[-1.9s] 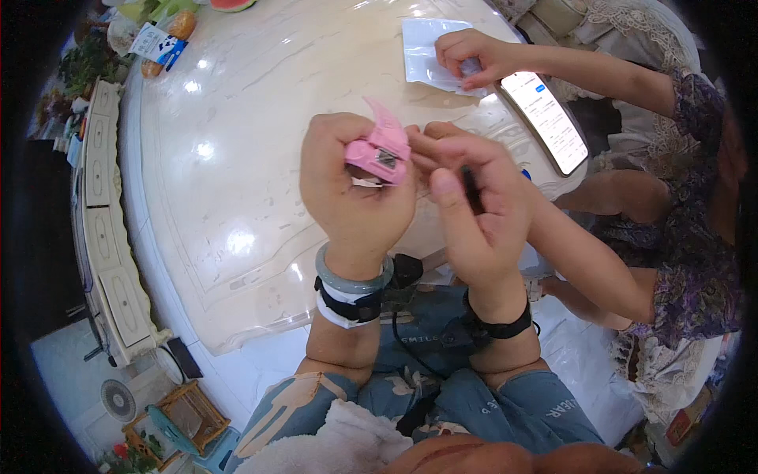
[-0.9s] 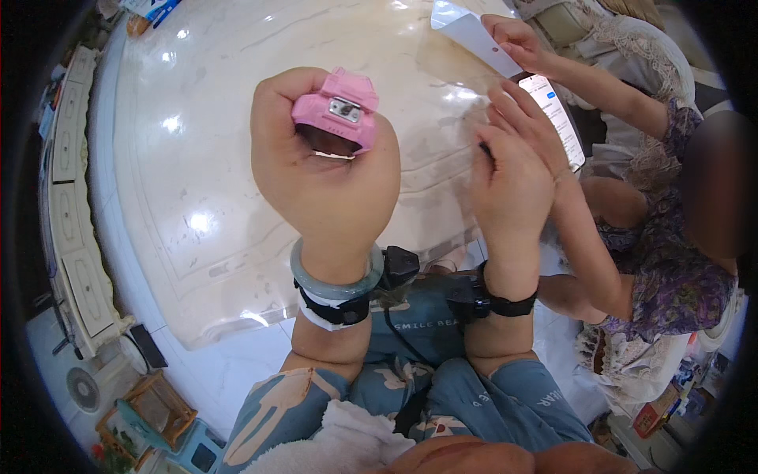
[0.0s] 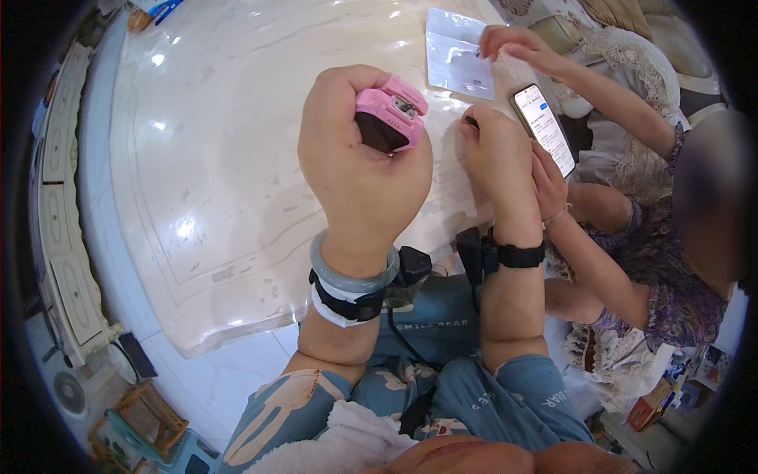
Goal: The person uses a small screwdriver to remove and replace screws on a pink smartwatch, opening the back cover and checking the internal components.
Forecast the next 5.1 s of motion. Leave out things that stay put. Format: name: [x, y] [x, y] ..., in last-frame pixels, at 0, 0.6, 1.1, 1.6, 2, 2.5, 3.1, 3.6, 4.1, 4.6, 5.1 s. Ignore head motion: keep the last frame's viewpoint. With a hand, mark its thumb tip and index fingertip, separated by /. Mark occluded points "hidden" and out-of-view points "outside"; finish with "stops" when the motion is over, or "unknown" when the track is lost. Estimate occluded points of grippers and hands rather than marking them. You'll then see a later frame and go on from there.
pink smartwatch: [391, 116] [360, 120] [399, 127] [458, 166] [468, 202] [465, 201] [478, 219] [483, 216] [479, 207] [479, 204] [477, 198]
small black screwdriver: [471, 122] [488, 133] [477, 127] [535, 190] [558, 193] [552, 194] [562, 189] [561, 180] [568, 174] [572, 196] [551, 169]
left hand: [406, 113]/[389, 84] [403, 126]/[366, 77] [421, 129]/[410, 94] [443, 156]/[464, 137] [466, 210]/[482, 186] [469, 230]/[487, 197] [481, 253]/[499, 216] [482, 247]/[501, 210] [484, 243]/[502, 202] [480, 236]/[496, 205] [475, 228]/[493, 190]
right hand: [469, 128]/[471, 122] [473, 132]/[475, 129] [464, 124]/[467, 120] [483, 171]/[495, 160] [503, 190]/[510, 176] [497, 187]/[494, 172] [510, 212]/[511, 204] [506, 210]/[512, 199] [511, 191]/[502, 182] [514, 199]/[507, 185] [518, 181]/[509, 176]

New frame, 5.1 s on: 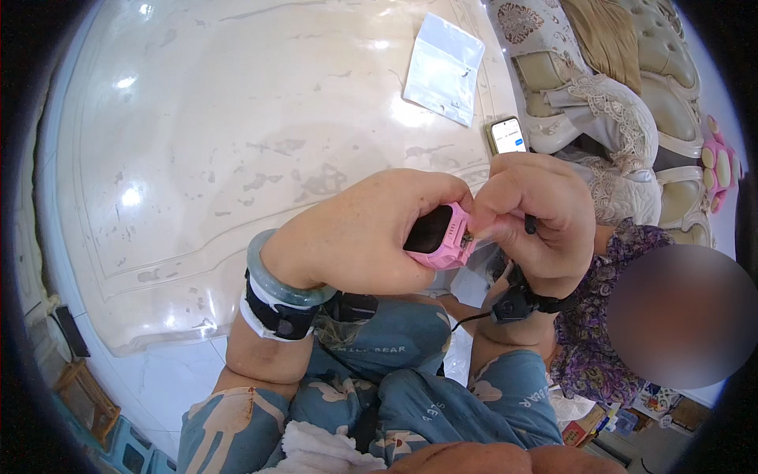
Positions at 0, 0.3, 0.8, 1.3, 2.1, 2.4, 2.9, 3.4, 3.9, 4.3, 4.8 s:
pink smartwatch: [441, 235] [442, 239] [441, 244] [441, 244] [440, 244] [430, 246] [430, 247] [429, 247] [426, 244] [397, 222] [368, 202]
small black screwdriver: [529, 223] [531, 226] [524, 234] [525, 227] [587, 245] [543, 268] [534, 272] [529, 266] [524, 263] [491, 247] [457, 224]
right hand: [490, 227]/[484, 223] [495, 226]/[485, 224] [508, 232]/[489, 227] [504, 233]/[485, 228] [621, 259]/[579, 218] [604, 311]/[575, 254] [582, 322]/[563, 256] [581, 313]/[561, 249] [571, 306]/[552, 247] [492, 251]/[515, 259] [474, 240]/[487, 252]

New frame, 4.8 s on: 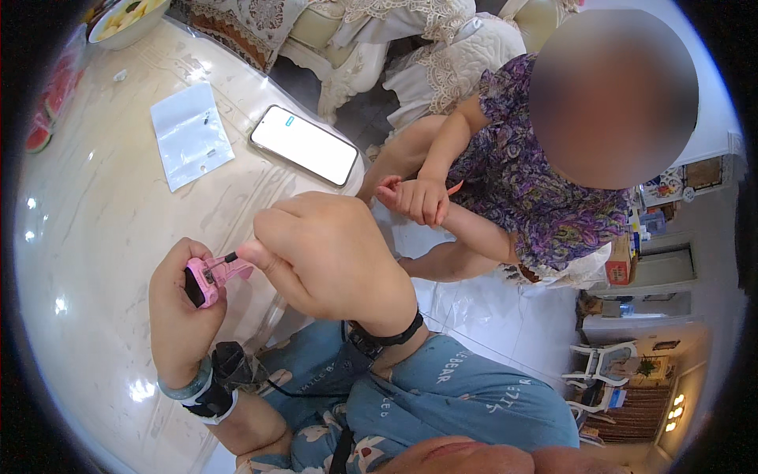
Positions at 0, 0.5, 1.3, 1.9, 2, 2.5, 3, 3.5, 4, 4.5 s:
pink smartwatch: [201, 282] [200, 277] [216, 271] [225, 268] [225, 268] [222, 268] [218, 279] [200, 281] [214, 273] [221, 271]
small black screwdriver: [231, 257] [223, 258] [242, 242] [256, 241] [254, 245] [251, 240] [246, 252] [226, 264] [237, 249] [248, 245]
left hand: [214, 297]/[206, 270] [211, 283]/[204, 265] [226, 283]/[219, 255] [230, 283]/[224, 254] [231, 282]/[225, 253] [228, 281]/[220, 253] [227, 291]/[219, 264] [215, 286]/[208, 268] [225, 278]/[217, 249] [233, 280]/[223, 250]
right hand: [257, 254]/[284, 248] [246, 243]/[256, 232] [260, 243]/[259, 230] [264, 240]/[268, 227] [257, 249]/[262, 235] [261, 245]/[266, 232] [260, 259]/[264, 236] [249, 266]/[259, 248] [255, 247]/[246, 230] [264, 235]/[260, 226]

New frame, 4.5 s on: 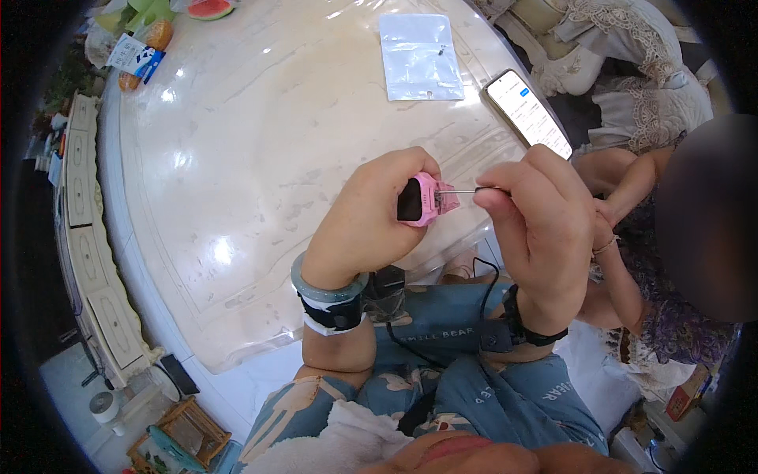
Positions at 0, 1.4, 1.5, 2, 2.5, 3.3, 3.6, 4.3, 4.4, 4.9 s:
pink smartwatch: [420, 199] [416, 197] [413, 194] [407, 190] [409, 185] [409, 187] [412, 195] stops
small black screwdriver: [476, 191] [456, 190] [480, 186] [474, 178] [477, 172] [482, 176] [486, 197] [489, 198] [491, 200] [492, 190]
left hand: [427, 212]/[433, 181] [423, 214]/[428, 184] [424, 213]/[426, 181] [417, 205]/[416, 179] [412, 197]/[417, 174] [411, 199]/[415, 173] [408, 200]/[418, 171] [396, 194]/[405, 171] stops
right hand: [495, 191]/[499, 181] [477, 202]/[485, 186] [474, 200]/[485, 186] [487, 191]/[485, 165] [497, 176]/[500, 160] [496, 187]/[498, 163] [494, 202]/[519, 196] [518, 194]/[533, 189] [513, 197]/[532, 194] [519, 198]/[513, 180]

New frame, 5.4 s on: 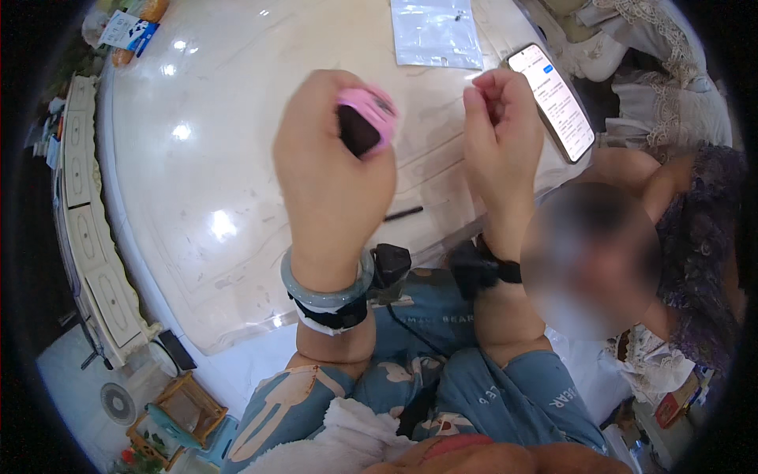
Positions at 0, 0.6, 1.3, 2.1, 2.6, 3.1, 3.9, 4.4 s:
pink smartwatch: [366, 121] [386, 122] [443, 157] [451, 159] [415, 153] [383, 142] [421, 146] [418, 150]
small black screwdriver: [400, 214] [423, 197] [485, 151] [497, 156] [509, 154] [509, 143] [526, 141] [519, 143]
left hand: [371, 128]/[368, 100] [429, 120]/[386, 85] [471, 160]/[448, 132] [494, 216]/[454, 134] [440, 157]/[434, 127] [410, 143]/[398, 128] [449, 147]/[443, 138] [446, 145]/[442, 138]
right hand: [473, 93]/[476, 84] [459, 147]/[462, 138] [531, 176]/[549, 147] [536, 167]/[551, 154] [491, 161]/[507, 157] [485, 143]/[491, 132] [535, 145]/[540, 140] [522, 151]/[532, 143]

